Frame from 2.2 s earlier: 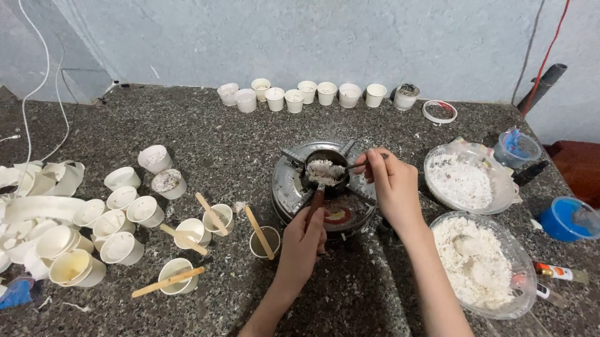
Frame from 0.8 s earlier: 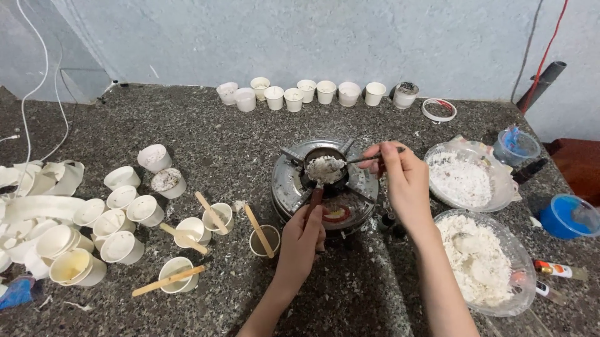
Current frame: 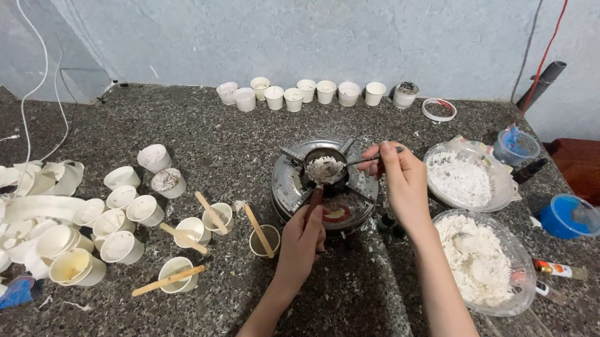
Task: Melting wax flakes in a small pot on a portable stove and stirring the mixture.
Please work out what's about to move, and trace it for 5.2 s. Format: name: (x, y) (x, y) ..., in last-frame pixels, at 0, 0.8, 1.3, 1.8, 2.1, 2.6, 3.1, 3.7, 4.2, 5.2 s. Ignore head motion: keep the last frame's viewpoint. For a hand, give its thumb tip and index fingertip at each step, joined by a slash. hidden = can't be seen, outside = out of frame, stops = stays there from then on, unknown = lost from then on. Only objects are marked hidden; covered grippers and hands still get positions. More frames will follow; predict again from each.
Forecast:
metal spoon: (363, 160) (356, 159) (361, 158) (365, 158) (354, 165) (350, 163) (349, 170) (351, 171) (349, 168) (346, 170)
right hand: (384, 144)/(364, 155) (374, 146)/(356, 157) (382, 144)/(364, 153) (388, 142)/(368, 154) (370, 151)/(355, 162) (357, 164)/(350, 159) (361, 161)/(349, 166) (361, 160)/(351, 168) (361, 161)/(349, 161) (356, 162)/(345, 169)

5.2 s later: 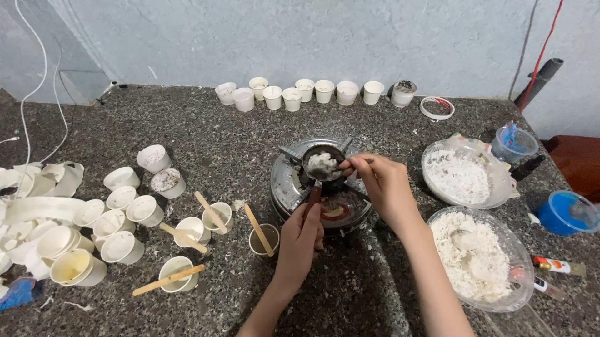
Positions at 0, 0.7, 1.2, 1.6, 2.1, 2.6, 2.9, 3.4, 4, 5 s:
metal spoon: (344, 168) (346, 165) (346, 166) (344, 167) (354, 168) (356, 159) (355, 157) (349, 168) (355, 160) (354, 167)
right hand: (353, 160)/(343, 167) (360, 155)/(347, 160) (356, 159)/(347, 163) (354, 160)/(343, 165) (366, 152)/(349, 162) (371, 150)/(356, 156) (367, 156)/(358, 153) (358, 158)/(348, 161) (369, 152)/(358, 154) (370, 149)/(354, 162)

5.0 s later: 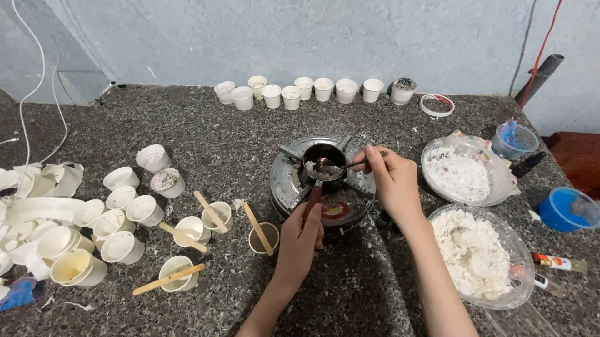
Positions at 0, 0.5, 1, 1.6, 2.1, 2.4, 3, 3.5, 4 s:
metal spoon: (352, 165) (350, 164) (355, 155) (353, 159) (355, 166) (354, 161) (365, 156) (360, 157) (358, 152)
right hand: (369, 147)/(352, 161) (369, 146)/(353, 164) (371, 146)/(355, 152) (368, 147)/(350, 156) (371, 147)/(355, 164) (372, 143)/(360, 158) (386, 139)/(368, 150) (382, 142)/(365, 152) (380, 142)/(364, 148)

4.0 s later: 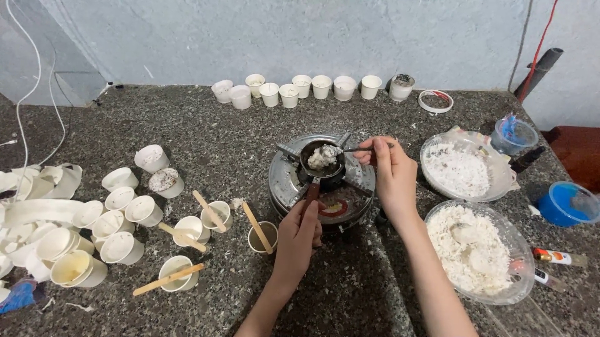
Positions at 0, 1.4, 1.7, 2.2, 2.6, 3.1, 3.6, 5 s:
right hand: (378, 139)/(362, 145) (372, 143)/(356, 148) (371, 143)/(355, 148) (364, 146)/(348, 152) (366, 147)/(352, 150) (369, 146)/(356, 148) (373, 142)/(356, 152) (376, 143)/(360, 147)

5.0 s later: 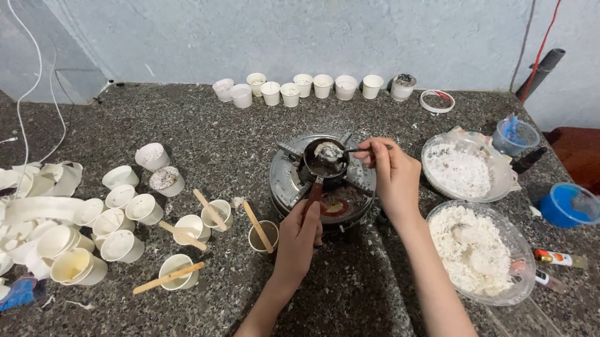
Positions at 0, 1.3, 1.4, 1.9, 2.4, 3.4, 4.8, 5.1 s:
metal spoon: (354, 151) (344, 162) (345, 161) (356, 148) (361, 153) (348, 161) (356, 151) (354, 159)
right hand: (378, 142)/(361, 146) (360, 151)/(342, 159) (361, 149)/(344, 162) (374, 140)/(361, 143) (382, 142)/(365, 148) (365, 147)/(351, 157) (378, 140)/(362, 144) (374, 144)/(359, 154)

